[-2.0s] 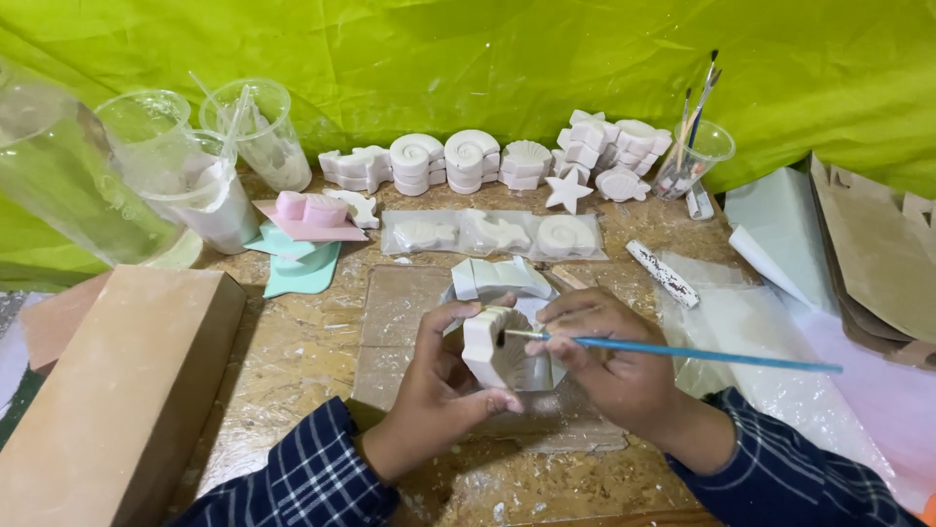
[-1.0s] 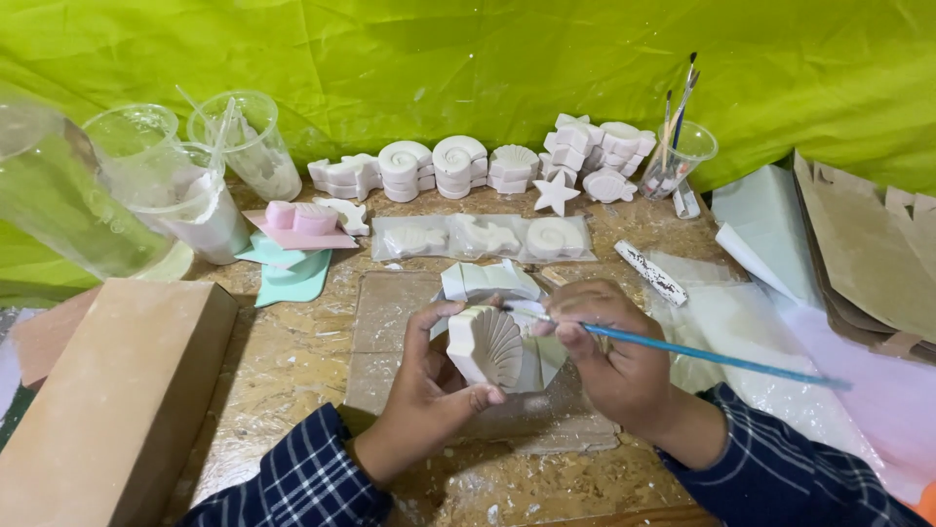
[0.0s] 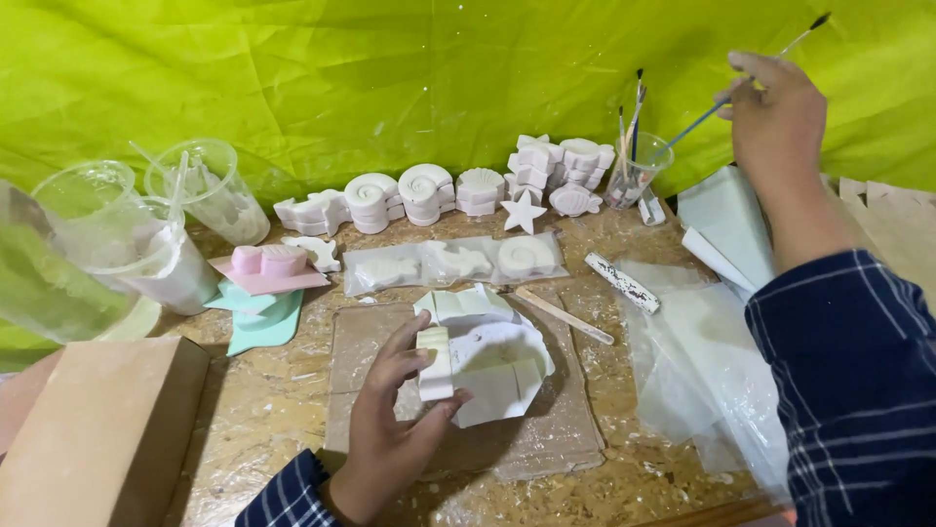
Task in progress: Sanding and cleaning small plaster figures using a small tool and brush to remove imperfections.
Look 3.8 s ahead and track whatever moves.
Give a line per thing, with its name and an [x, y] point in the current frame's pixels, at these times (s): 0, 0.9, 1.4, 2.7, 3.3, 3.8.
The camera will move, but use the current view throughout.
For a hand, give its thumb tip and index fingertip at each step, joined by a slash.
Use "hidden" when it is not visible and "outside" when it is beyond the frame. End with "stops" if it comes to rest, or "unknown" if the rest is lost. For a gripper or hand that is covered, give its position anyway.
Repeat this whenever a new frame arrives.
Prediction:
white plaster scallop shell: [434, 363] [426, 342] [438, 358] [494, 419] [484, 373] [613, 257]
blue-handled paintbrush: [731, 95] [644, 129] stops
clear plastic bag: hidden [741, 379] [754, 389] [488, 480] [507, 481] [467, 411]
left hand: [461, 400]/[426, 354] [421, 365]/[397, 310] [432, 367]/[433, 330] [487, 435]/[473, 444] [495, 437]/[488, 450] [450, 365]/[428, 326]
right hand: [744, 80]/[727, 59] [702, 311]/[699, 291] [748, 306]/[729, 301] [531, 349]/[512, 333] [505, 425]/[491, 337] [618, 267]/[603, 242]

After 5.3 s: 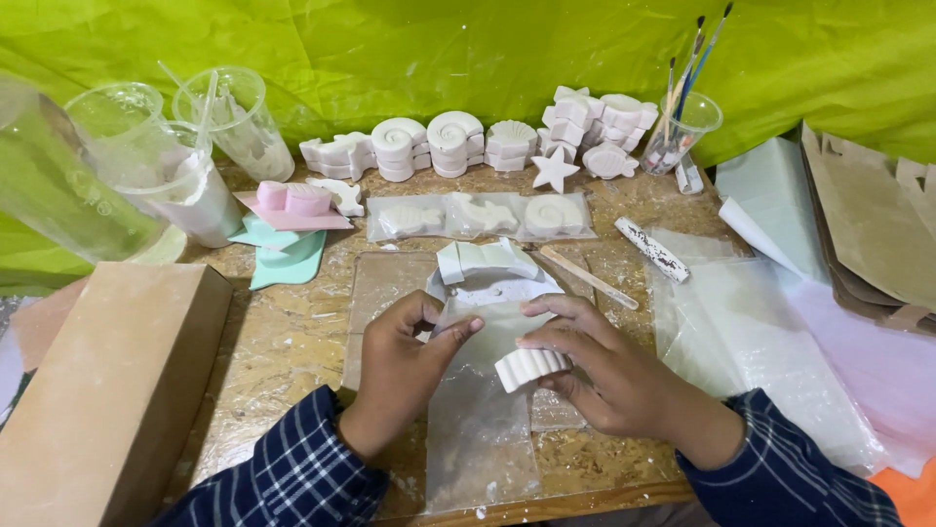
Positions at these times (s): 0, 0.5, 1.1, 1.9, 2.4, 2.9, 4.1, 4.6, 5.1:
white plaster scallop shell: [532, 367] [538, 350] [542, 368] [561, 342] [558, 342] [542, 347] [549, 344] [543, 359] [546, 381]
clear plastic bag: [483, 403] [477, 402] [504, 424] [531, 432] [509, 430] [477, 437] [498, 432] [505, 436] [518, 436]
left hand: [475, 325]/[451, 340] [479, 343]/[465, 333] [489, 367]/[490, 352] [497, 379]/[504, 375] [493, 370]/[501, 363] [488, 358]/[499, 347] [497, 357]/[506, 335] [490, 356]/[488, 352] [501, 365]/[501, 356]
right hand: [548, 379]/[523, 344] [556, 360]/[528, 325] [553, 378]/[523, 343] [583, 354]/[566, 305] [569, 366]/[566, 311] [551, 368]/[537, 327] [549, 332]/[541, 303] [536, 349]/[525, 324] [536, 363]/[521, 342]

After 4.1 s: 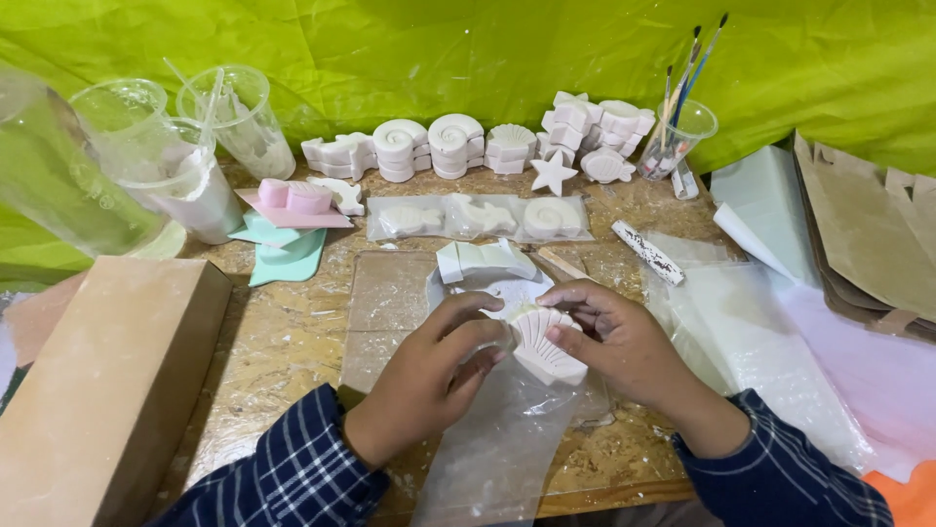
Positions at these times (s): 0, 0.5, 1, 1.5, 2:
white plaster scallop shell: [548, 346] [542, 360] [544, 382] [553, 354] [540, 363]
clear plastic bag: [497, 432] [504, 436] [517, 436] [516, 438] [505, 443]
left hand: [497, 357]/[506, 335] [490, 356]/[488, 352] [501, 366]/[501, 356] [515, 364]/[501, 326] [536, 384]/[534, 344]
right hand: [548, 333]/[540, 304] [535, 350]/[525, 326] [535, 364]/[520, 344] [550, 328]/[537, 317] [538, 341]/[528, 326]

